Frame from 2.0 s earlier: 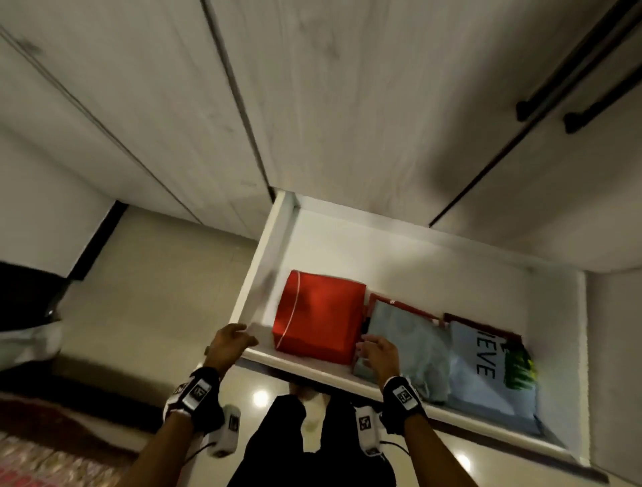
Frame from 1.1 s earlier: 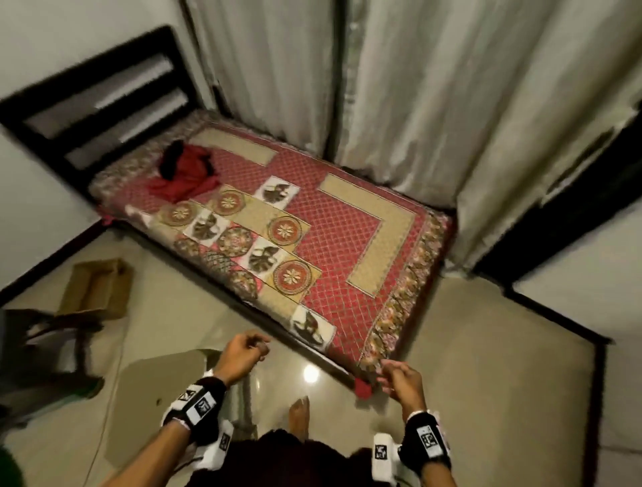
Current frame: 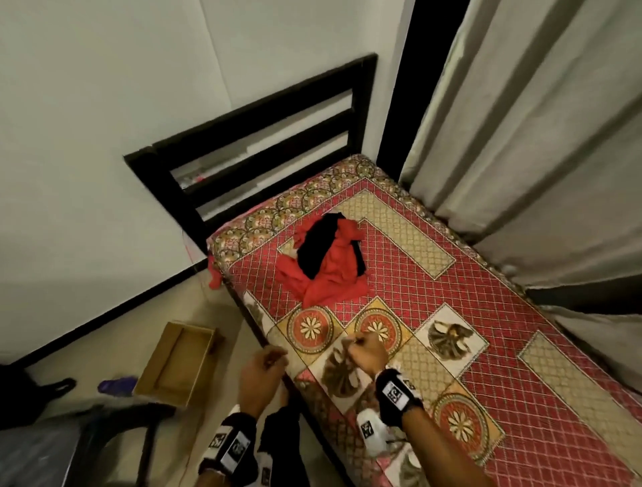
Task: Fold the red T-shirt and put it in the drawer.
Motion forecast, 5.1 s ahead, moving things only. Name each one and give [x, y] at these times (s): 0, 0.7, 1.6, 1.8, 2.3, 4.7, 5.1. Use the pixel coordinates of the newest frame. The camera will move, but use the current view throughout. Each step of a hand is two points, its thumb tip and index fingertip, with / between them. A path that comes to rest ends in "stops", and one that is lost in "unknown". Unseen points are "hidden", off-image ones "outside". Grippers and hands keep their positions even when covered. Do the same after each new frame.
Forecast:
red T-shirt with SMART print: [339, 266] [347, 256] outside outside outside hidden hidden
left hand: [285, 356]/[289, 353] [292, 277]/[297, 275] outside unknown
right hand: [343, 345]/[341, 349] [377, 253]/[372, 252] unknown

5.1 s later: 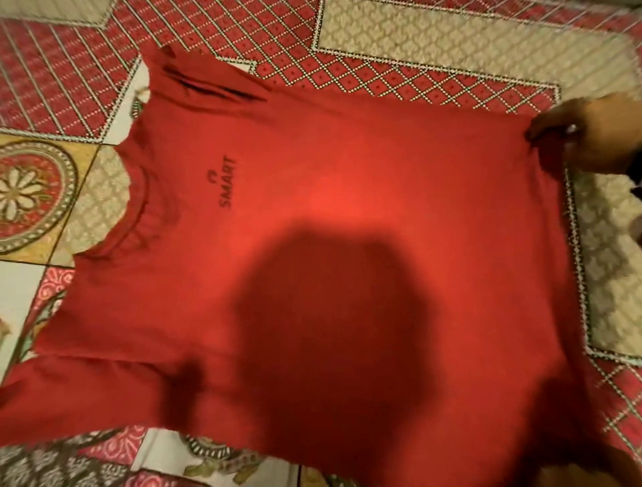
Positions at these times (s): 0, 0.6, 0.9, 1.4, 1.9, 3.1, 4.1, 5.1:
red T-shirt with SMART print: hidden hidden [321, 309] [298, 362] [307, 351] [329, 269] [329, 260] [312, 426]

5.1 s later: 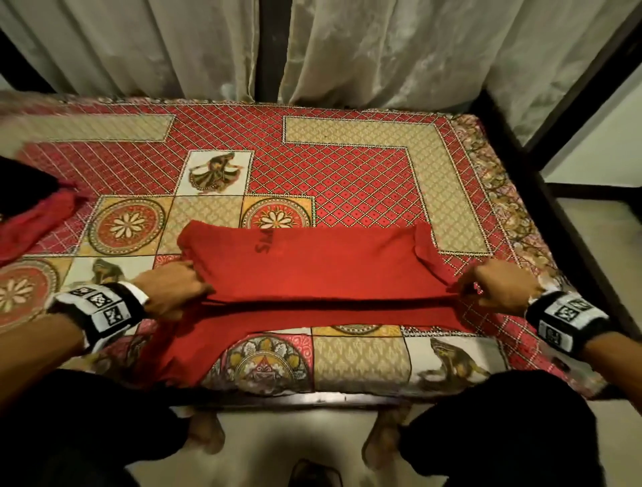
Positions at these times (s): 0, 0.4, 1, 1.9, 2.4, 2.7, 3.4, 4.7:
red T-shirt with SMART print: [313, 273] [312, 282] [305, 281] [266, 286] [262, 277] [283, 284] [304, 283] [300, 282]
left hand: [176, 316]/[199, 297] [180, 351]/[202, 329] [190, 275]/[171, 284] [165, 296]/[159, 302] [181, 287]/[180, 267] [221, 259]/[224, 238] [245, 257]/[240, 235] [206, 246]/[211, 235]
right hand: [468, 301]/[454, 294] [461, 322]/[470, 326] [244, 363]/[243, 337] [197, 223]/[199, 233] [208, 253]/[200, 233] [310, 236]/[324, 228] [413, 248]/[400, 233] [443, 265]/[445, 234]

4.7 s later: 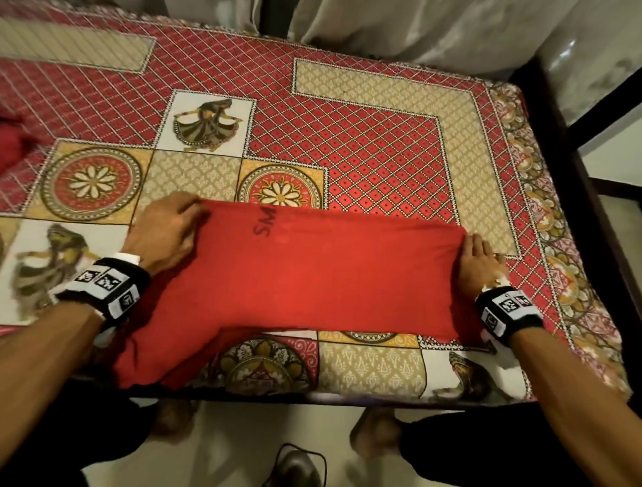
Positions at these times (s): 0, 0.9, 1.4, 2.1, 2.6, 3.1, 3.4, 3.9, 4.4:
red T-shirt with SMART print: [306, 273] [302, 286] [279, 303] [263, 304] [251, 299] [261, 293] [285, 280] [300, 279] [295, 279]
left hand: [195, 222]/[201, 207] [155, 359]/[123, 359] [116, 350]/[108, 358] [121, 343]/[132, 333] [132, 336]/[123, 346] [120, 302]/[129, 298] [144, 264]/[133, 236] [174, 282]/[165, 271] [140, 284]/[138, 287]
right hand: [468, 266]/[475, 231] [201, 350]/[209, 343] [194, 377]/[195, 358] [192, 352]/[187, 350] [193, 368]/[191, 383] [207, 360]/[208, 365] [264, 291]/[256, 292] [253, 283]/[262, 270] [221, 221]/[225, 225]

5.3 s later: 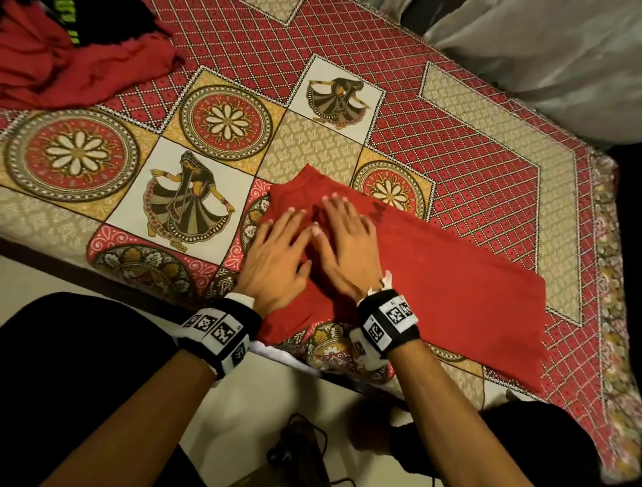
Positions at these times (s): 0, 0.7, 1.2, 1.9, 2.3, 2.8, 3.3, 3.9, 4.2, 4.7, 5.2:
red T-shirt with SMART print: [401, 276] [405, 275] [406, 281] [407, 293] [409, 295] [416, 293] [410, 277] [413, 278] [415, 278] [388, 274] [414, 276]
left hand: [305, 260]/[306, 222] [294, 252]/[275, 215] [269, 293]/[245, 295] [261, 295]/[260, 295] [255, 275]/[255, 275] [263, 231]/[280, 223] [327, 249]/[321, 215] [321, 242]/[321, 204] [365, 264]/[371, 233] [510, 405]/[512, 375] [557, 364]/[549, 365]
right hand: [317, 232]/[328, 202] [307, 236]/[332, 203] [329, 319]/[325, 322] [317, 318]/[320, 314] [316, 324]/[315, 318] [381, 275]/[353, 272] [332, 284]/[355, 259] [313, 281]/[356, 255] [430, 259]/[447, 245] [525, 277]/[531, 281] [546, 253]/[557, 258]

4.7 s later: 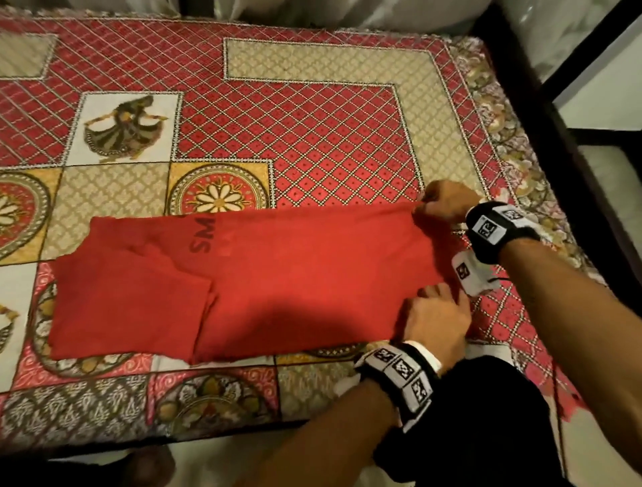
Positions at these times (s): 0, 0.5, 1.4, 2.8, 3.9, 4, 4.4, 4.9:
red T-shirt with SMART print: [263, 283] [262, 280] [211, 285] [218, 296] [226, 288] [228, 288] [229, 295] [226, 302]
left hand: [443, 367]/[439, 328] [439, 309]/[438, 312] [377, 343]/[347, 311] [153, 330]/[144, 334] [226, 326]/[210, 281] [222, 329]/[201, 283] [178, 309]/[137, 286] [193, 311]/[197, 303]
right hand: [414, 211]/[425, 211] [404, 179]/[418, 178] [324, 212]/[335, 217] [191, 179]/[198, 180] [232, 326]/[281, 283] [242, 326]/[297, 288] [285, 314]/[315, 297] [273, 339]/[272, 328]

